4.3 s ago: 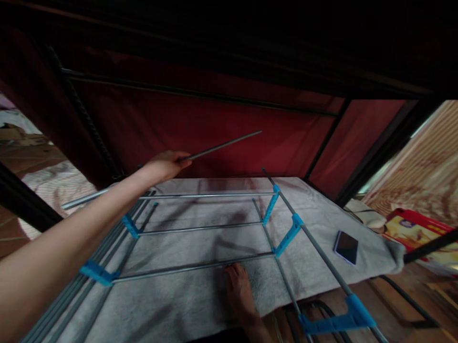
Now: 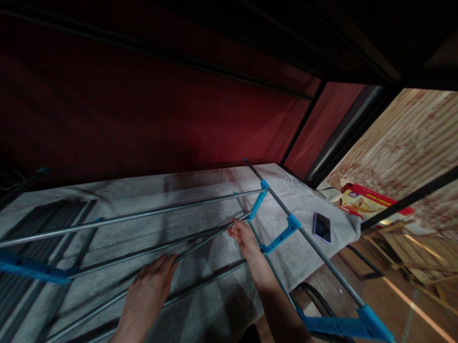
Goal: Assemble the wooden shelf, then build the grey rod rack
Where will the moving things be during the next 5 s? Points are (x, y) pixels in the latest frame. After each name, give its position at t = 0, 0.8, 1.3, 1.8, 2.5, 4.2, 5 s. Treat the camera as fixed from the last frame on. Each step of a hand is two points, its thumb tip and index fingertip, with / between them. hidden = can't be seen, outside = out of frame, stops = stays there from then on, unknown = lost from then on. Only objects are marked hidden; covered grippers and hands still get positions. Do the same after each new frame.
grey metal rod: (175, 260) (166, 256) (177, 248) (178, 247) (180, 241) (163, 246) (167, 243)
grey rod rack with blue connectors: (193, 288) (193, 288) (193, 288) (193, 288) (193, 294) (181, 301) (182, 301)
left hand: (174, 266)/(176, 257) (171, 260)/(177, 251) (169, 258)/(179, 252) (93, 290)/(92, 283) outside/(46, 265) (2, 268)/(39, 270) outside/(30, 275)
right hand: (235, 221)/(233, 223) (242, 225)/(241, 226) (219, 238)/(214, 229) (219, 233)/(213, 228) (219, 233)/(213, 227) (46, 282)/(45, 280) (40, 286)/(45, 283)

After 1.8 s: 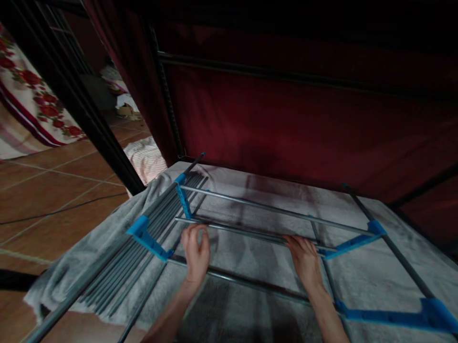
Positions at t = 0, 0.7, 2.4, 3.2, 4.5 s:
left hand: (206, 232)/(206, 228) (174, 199)/(189, 204) (179, 196)/(187, 205) (177, 196)/(185, 206) (175, 198)/(187, 203)
right hand: (289, 246)/(284, 237) (290, 246)/(284, 237) (190, 213)/(188, 212) stops

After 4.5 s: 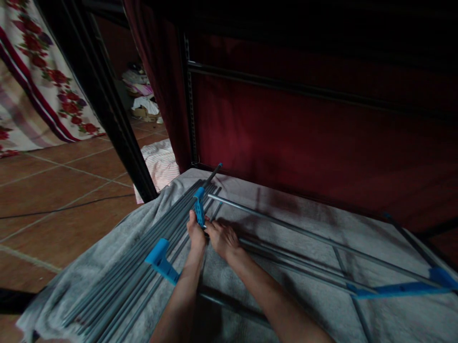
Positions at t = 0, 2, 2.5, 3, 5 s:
grey rod rack with blue connectors: (261, 320) (264, 320) (278, 333) (275, 335) hidden
grey metal crossbar rod: (293, 228) (293, 228) (296, 226) (294, 230) (284, 225)
left hand: (193, 211)/(205, 218) (201, 213)/(205, 219) (190, 199)/(206, 202) (193, 196)/(207, 208) unknown
right hand: (208, 231)/(203, 226) (208, 233)/(209, 227) (244, 223)/(241, 206) (238, 218)/(235, 217) (235, 215)/(237, 212)

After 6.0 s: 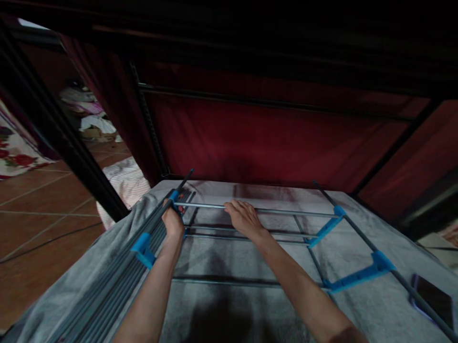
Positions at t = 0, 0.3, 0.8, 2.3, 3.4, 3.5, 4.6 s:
grey metal crossbar rod: (252, 210) (253, 209) (254, 210) (242, 206) (237, 207) stops
right hand: (229, 211)/(225, 210) (227, 210)/(225, 210) (226, 211)/(224, 212) (326, 241)/(333, 230) (322, 215)/(326, 205) stops

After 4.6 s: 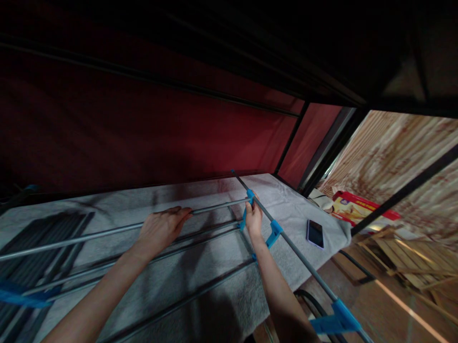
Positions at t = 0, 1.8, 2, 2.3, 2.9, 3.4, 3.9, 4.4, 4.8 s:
grey rod rack with blue connectors: (186, 299) (179, 306) (182, 300) (184, 296) (186, 295) (189, 290) stops
grey metal crossbar rod: (161, 220) (172, 218) (175, 214) (181, 211) (182, 210) (183, 210) stops
left hand: (188, 216)/(191, 211) (36, 300)/(14, 293) (30, 294)/(26, 288) (42, 287)/(43, 281) (49, 280)/(51, 277) (50, 278)/(54, 275) (66, 302)/(56, 289) outside/(83, 341) outside
right hand: (248, 203)/(250, 194) (244, 224)/(244, 218) (246, 219)/(246, 215) (247, 217)/(247, 213) (247, 218)/(247, 218) (247, 218)/(247, 216) (239, 236)/(245, 222) (216, 308)/(202, 300) (213, 304)/(202, 294)

